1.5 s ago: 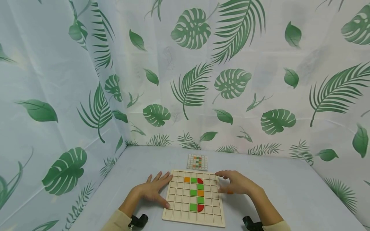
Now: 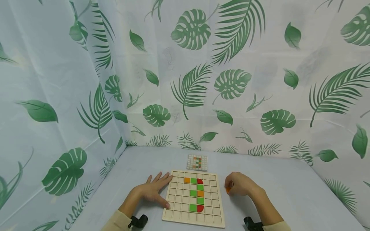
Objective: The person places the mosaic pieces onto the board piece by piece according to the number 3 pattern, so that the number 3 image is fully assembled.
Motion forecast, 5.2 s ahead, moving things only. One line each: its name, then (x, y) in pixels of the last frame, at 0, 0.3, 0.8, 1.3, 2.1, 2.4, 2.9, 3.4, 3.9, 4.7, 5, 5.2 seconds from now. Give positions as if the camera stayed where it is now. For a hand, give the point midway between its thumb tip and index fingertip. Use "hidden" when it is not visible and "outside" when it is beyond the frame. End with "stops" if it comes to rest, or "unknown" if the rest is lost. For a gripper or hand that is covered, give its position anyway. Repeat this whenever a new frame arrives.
orange square mosaic tile: (229, 187) (228, 188) (226, 188) (222, 175) (212, 170) (203, 169) (192, 177) (188, 185) (186, 195) (185, 205) stops
right hand: (234, 191) (235, 191) (231, 189) (226, 176) (217, 171) (207, 170) (198, 178) (193, 186) (191, 197) (191, 206) stops

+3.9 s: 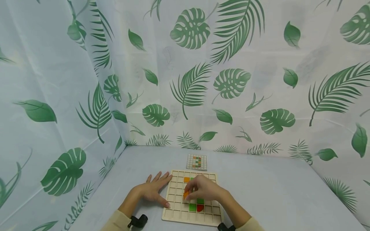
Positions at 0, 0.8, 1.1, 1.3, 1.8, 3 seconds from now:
orange square mosaic tile: (186, 194) (185, 204) stops
right hand: (191, 196) (190, 206) stops

